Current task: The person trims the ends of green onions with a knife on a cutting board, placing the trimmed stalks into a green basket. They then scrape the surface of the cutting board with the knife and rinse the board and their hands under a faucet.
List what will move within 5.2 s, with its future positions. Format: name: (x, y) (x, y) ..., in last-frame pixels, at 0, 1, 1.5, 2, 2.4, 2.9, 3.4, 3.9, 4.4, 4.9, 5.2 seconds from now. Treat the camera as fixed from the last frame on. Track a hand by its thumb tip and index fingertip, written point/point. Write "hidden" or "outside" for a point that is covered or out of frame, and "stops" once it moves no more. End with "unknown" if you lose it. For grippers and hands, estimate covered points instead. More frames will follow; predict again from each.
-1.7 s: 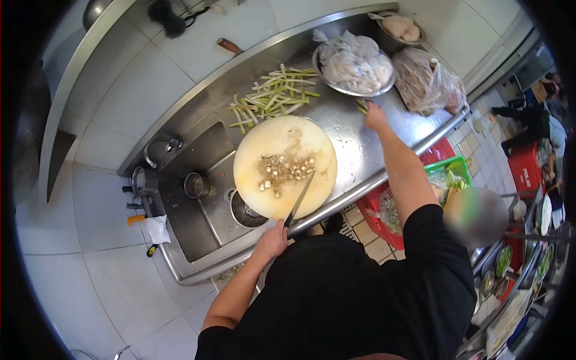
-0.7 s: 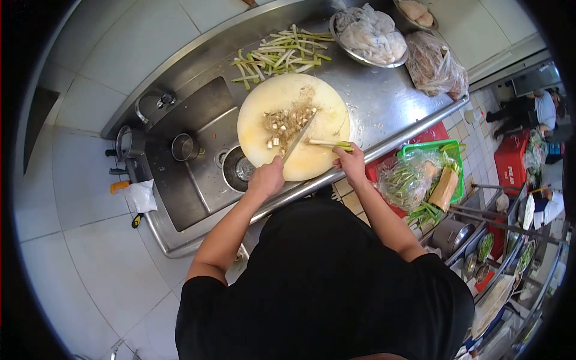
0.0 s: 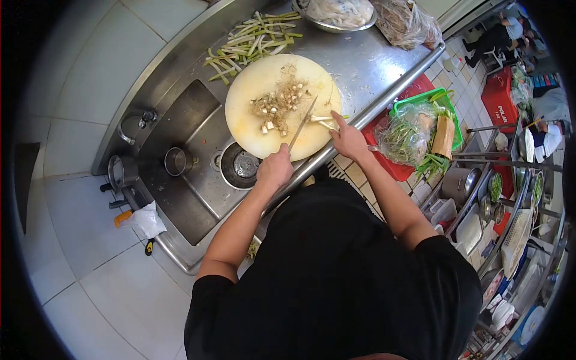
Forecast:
orange-handled knife: (294, 139) (299, 134) (298, 147) (239, 145) (268, 137) (280, 155) (309, 154) (255, 285) (284, 302) (328, 155) (219, 215)
small bunch of green onion stalks: (328, 121) (326, 125) (323, 87) hidden hidden hidden hidden hidden hidden hidden hidden
pile of onion root trimmings: (278, 103) (278, 103) (278, 103) (278, 103) (278, 103) (285, 114) (297, 120) (233, 243) (248, 248) stops
left hand: (289, 156)/(285, 155) (293, 160)/(286, 160) (291, 167)/(284, 167) (253, 169)/(243, 164) (276, 163)/(266, 156) (289, 173)/(283, 172) (316, 160)/(316, 157) (264, 289)/(263, 287) (291, 302)/(295, 301) (326, 174)/(322, 171) (222, 206)/(224, 205)
right hand: (334, 133)/(336, 115) (332, 133)/(330, 124) (332, 89)/(327, 86) (300, 96)/(319, 77) (282, 69)/(277, 58) (296, 116)/(287, 82) (290, 127)/(288, 111) (233, 279)/(218, 267) (231, 221)/(228, 220) (360, 80)/(356, 80) (334, 86)/(334, 85)

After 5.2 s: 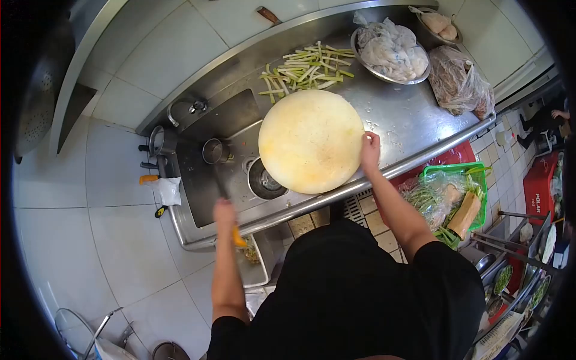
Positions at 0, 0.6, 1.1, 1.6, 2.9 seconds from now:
orange-handled knife: (225, 211) (292, 151) (281, 111) (289, 124) (289, 124)
left hand: (231, 205)/(233, 205) (292, 170)/(291, 151) (276, 120)/(279, 109) (200, 111)/(198, 107) (272, 298)/(277, 301)
right hand: (365, 134)/(366, 134) (352, 111)/(359, 105) (314, 138)/(318, 136) (334, 145)/(335, 141) (363, 300)/(358, 290)

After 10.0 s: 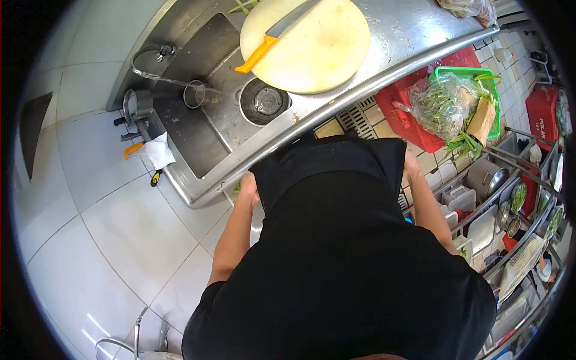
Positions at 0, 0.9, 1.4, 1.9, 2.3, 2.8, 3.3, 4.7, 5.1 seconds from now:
green onion stalk: hidden hidden hidden hidden hidden outside (235, 5) hidden hidden
left hand: (262, 169)/(269, 168) (293, 234)/(298, 235) (285, 233)/(285, 234) (166, 94)/(170, 96) (158, 60)/(157, 58) (163, 55)/(166, 55) (158, 61)/(160, 60) (179, 71)/(181, 69) (185, 71)/(188, 68)
right hand: (395, 145)/(389, 141) (406, 230)/(400, 222) (414, 214)/(417, 212) (313, 70)/(313, 69) (248, 107)/(251, 105) (270, 51)/(274, 51) (246, 8)/(245, 4) (179, 67)/(179, 78) (167, 55)/(173, 47)

